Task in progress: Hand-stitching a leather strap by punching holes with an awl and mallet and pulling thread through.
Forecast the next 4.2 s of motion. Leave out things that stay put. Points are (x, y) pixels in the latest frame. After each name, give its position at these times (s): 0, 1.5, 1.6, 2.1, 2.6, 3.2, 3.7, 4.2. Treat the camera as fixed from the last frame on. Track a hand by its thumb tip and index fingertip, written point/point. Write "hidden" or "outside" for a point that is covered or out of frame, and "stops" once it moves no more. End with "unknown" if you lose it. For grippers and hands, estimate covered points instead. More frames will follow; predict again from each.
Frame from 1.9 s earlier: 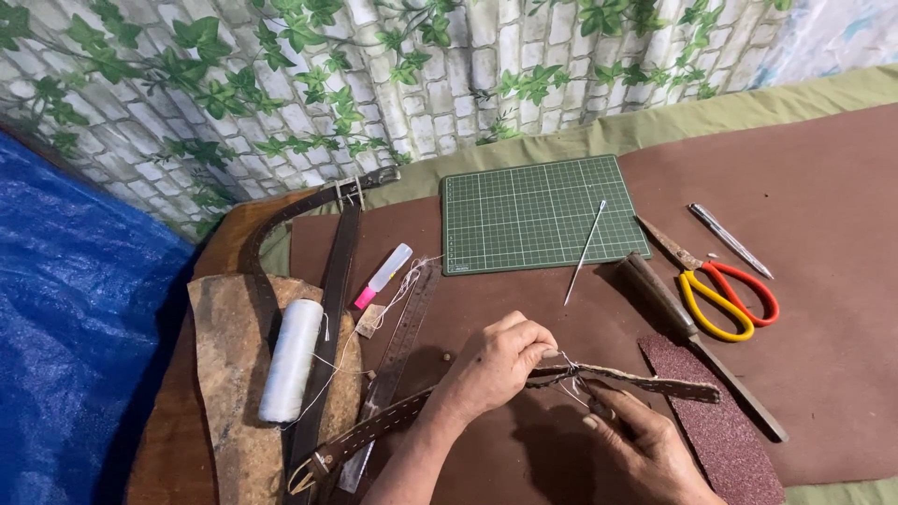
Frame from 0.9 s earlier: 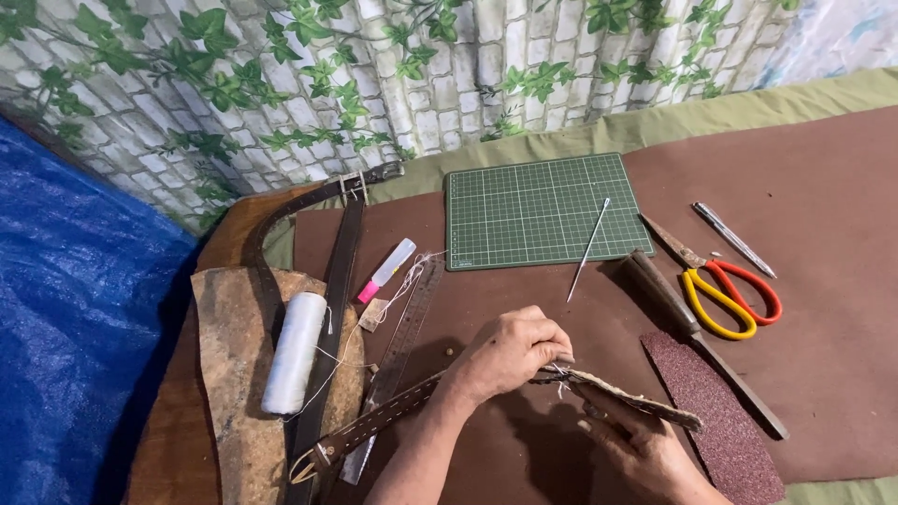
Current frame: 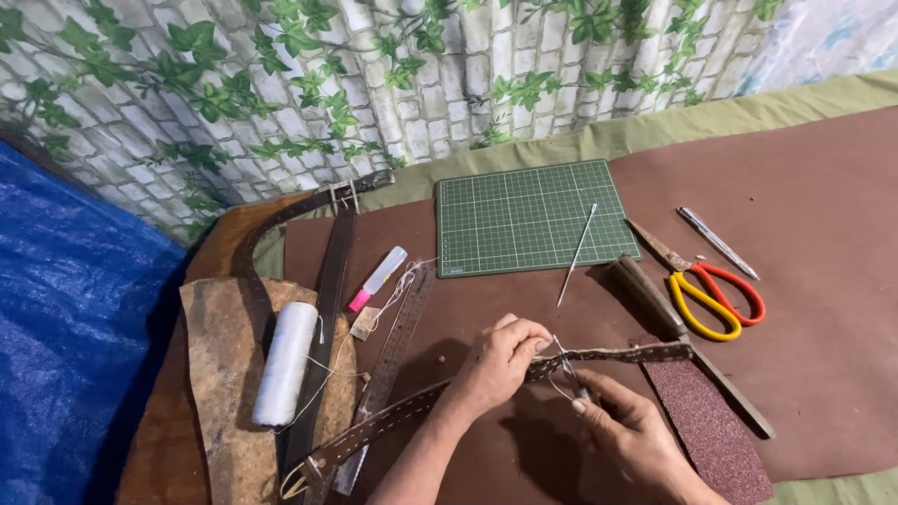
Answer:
brown leather strap with white stitching: (536, 366) (474, 388) (473, 390) (474, 388) (471, 387) (524, 326) (527, 332) (534, 340)
length of white stitching thread: (560, 376) (557, 353) (557, 352) (558, 352) (561, 360) (560, 339) (564, 341) (574, 353)
left hand: (541, 341)/(549, 341) (541, 338)/(539, 334) (542, 337)/(541, 335) (545, 340)/(561, 324) (542, 345)/(570, 328) (531, 329)/(526, 296) (541, 336)/(520, 317) (552, 347)/(529, 332)

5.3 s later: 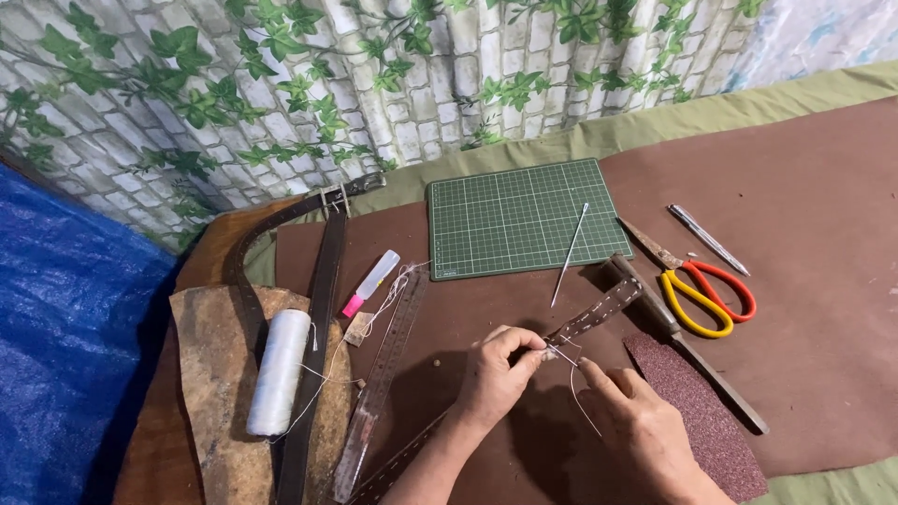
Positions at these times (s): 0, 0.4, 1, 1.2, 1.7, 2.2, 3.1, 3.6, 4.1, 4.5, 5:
brown leather strap with white stitching: (525, 355) (524, 356) (521, 353) (524, 357) (549, 337) (553, 337) (548, 336) (550, 335) (527, 352) (522, 358) (519, 380)
wooden-handled stitching awl: (579, 366) (575, 364) (579, 365) (578, 360) (578, 363) (583, 369) (601, 373) (593, 375) (590, 378) stops
length of white stitching thread: (574, 389) (574, 387) (572, 386) (572, 386) (572, 388) (570, 388) (572, 389) (573, 389) (572, 378) (536, 345) (539, 352)
left hand: (549, 353)/(543, 349) (537, 352)/(542, 350) (536, 344)/(537, 341) (534, 343)/(540, 348) (534, 345)/(542, 349) (538, 350)/(542, 348) (537, 343)/(537, 346) (538, 345)/(538, 348) (556, 355)/(530, 328) (539, 357)/(532, 342) (531, 343)/(534, 347)
right hand: (589, 414)/(584, 366) (580, 392)/(578, 359) (584, 393)/(580, 361) (593, 384)/(587, 359) (585, 388)/(579, 365) (580, 388)/(575, 366) (600, 386)/(600, 359) (582, 392)/(583, 364) (578, 395)/(580, 372) (578, 403)/(586, 379) (578, 406)/(587, 378)

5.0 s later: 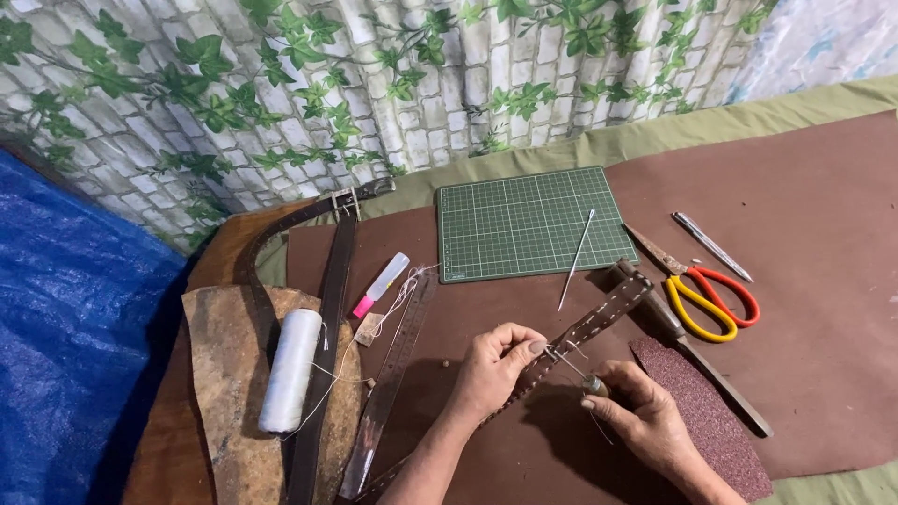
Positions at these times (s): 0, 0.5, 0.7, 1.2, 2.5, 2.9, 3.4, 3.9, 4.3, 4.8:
brown leather strap with white stitching: (528, 379) (518, 382) (517, 383) (524, 360) (453, 396) (447, 391) (451, 388) stops
wooden-handled stitching awl: (595, 384) (590, 389) (591, 391) (588, 390) (570, 357) (556, 350) (555, 350) (555, 356) stops
length of white stitching thread: (549, 351) (530, 308) (502, 339) (562, 351) hidden (539, 327) (544, 333) (548, 338) (552, 338) (545, 333)
left hand: (541, 342)/(544, 346) (477, 305)/(475, 292) (481, 309)/(478, 304) (557, 359)/(549, 346) (537, 350)/(549, 353) (522, 335)/(539, 348) (526, 339)/(542, 347) (533, 336)/(545, 347) (541, 337)/(548, 345) (533, 338)/(530, 337)
right hand: (585, 406)/(594, 379) (586, 408)/(590, 386) (587, 410)/(591, 386) (588, 405)/(587, 392) (574, 380)/(564, 332) (558, 357)/(559, 336) (562, 353)/(556, 338) (565, 356)/(560, 362) (575, 355)/(570, 371) (542, 385)/(551, 349)

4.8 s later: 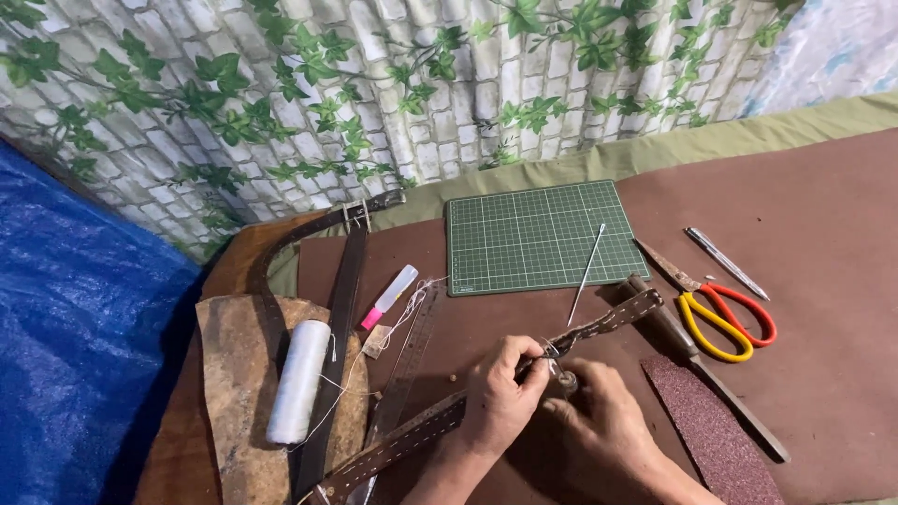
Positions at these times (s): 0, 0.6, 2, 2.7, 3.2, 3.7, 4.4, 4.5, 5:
brown leather strap with white stitching: (460, 405) (522, 389) (524, 382) (520, 385) (512, 392) stops
wooden-handled stitching awl: (564, 380) (578, 403) (584, 399) (579, 402) (573, 410) (579, 403) (580, 401) (579, 400) (574, 409)
length of white stitching thread: (551, 352) (548, 376) (546, 365) (537, 374) (530, 379) (536, 371) (541, 374) (538, 375) (531, 381)
left hand: (540, 357)/(536, 357) (523, 354)/(552, 332) (526, 350)/(532, 352) (521, 356)/(534, 358) (535, 359)/(533, 352) (524, 350)/(524, 347) (531, 363)/(531, 363) (537, 362)/(534, 364) (530, 357)/(533, 359)
right hand: (549, 404)/(559, 367) (566, 419)/(566, 403) (574, 418)/(578, 400) (569, 421)/(571, 410) (562, 427)/(570, 429) (570, 422)/(573, 407) (571, 420)/(575, 406) (570, 418)/(572, 409) (570, 429)/(564, 417)

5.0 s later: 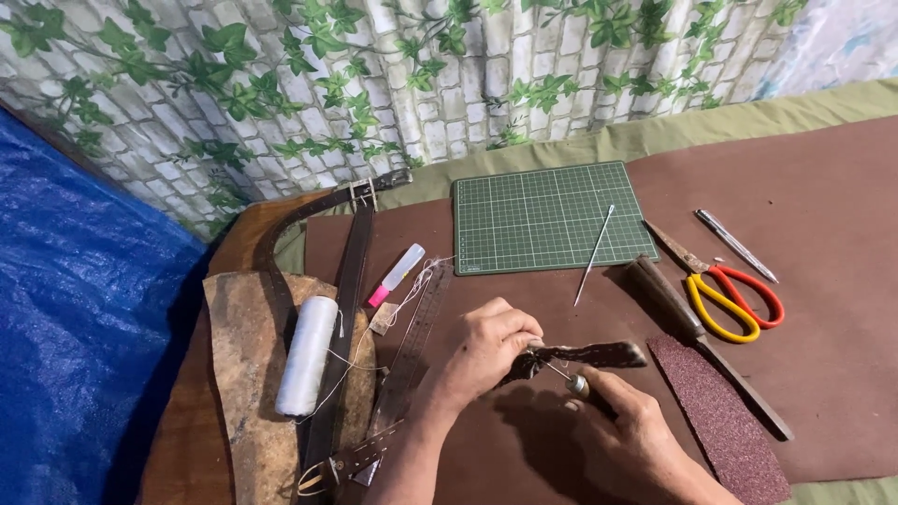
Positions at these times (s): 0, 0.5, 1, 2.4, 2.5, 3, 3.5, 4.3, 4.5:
brown leather strap with white stitching: (521, 366) (521, 364) (537, 352) (467, 389) (463, 393) (539, 349) (520, 358) (465, 394) (463, 390)
length of white stitching thread: (537, 358) (548, 347) (551, 336) (550, 339) (551, 339) (559, 345) (544, 338) (559, 335) (563, 329)
left hand: (536, 334)/(540, 336) (527, 330)/(533, 331) (536, 348)/(532, 354) (542, 333)/(541, 330) (541, 335)/(541, 335) (535, 320)/(544, 320) (522, 319)/(529, 324) (546, 332)/(547, 332) (536, 324)/(540, 327)
right hand: (575, 405)/(570, 393) (575, 398)/(578, 383) (575, 390)/(580, 384) (572, 387)/(575, 374) (571, 389)/(576, 376) (573, 392)/(580, 378) (572, 391)/(575, 379) stops

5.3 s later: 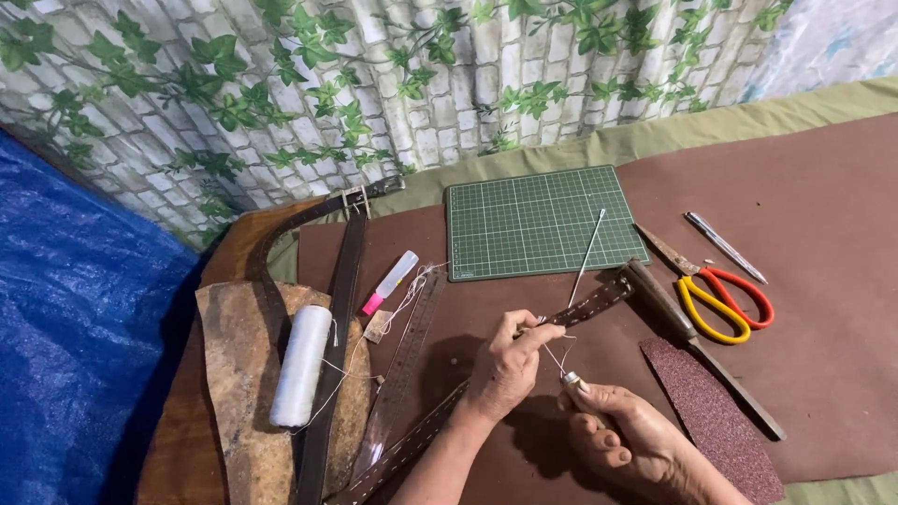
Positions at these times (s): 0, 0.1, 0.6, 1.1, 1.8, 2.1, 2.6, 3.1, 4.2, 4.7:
brown leather strap with white stitching: (462, 393) (460, 394) (540, 320) (540, 322) (539, 322) (532, 336) (541, 333) stops
length of white stitching thread: (565, 349) (568, 347) (572, 342) stops
left hand: (528, 341)/(558, 329) (528, 343)/(555, 324) (525, 340)/(544, 322) (526, 339)/(545, 321) (522, 337)/(543, 317) (525, 344)/(524, 336) (528, 339)/(528, 338) (529, 336)/(528, 336) (530, 336)/(531, 334) (541, 331)/(534, 340)
right hand: (576, 392)/(565, 405) (574, 389)/(568, 405) (562, 392)/(581, 411) (569, 404)/(585, 379) (569, 382)/(578, 406) (573, 397)/(588, 389) (567, 394)/(584, 417) (572, 397)/(581, 399) (572, 379)/(600, 396) (571, 398)/(581, 395)

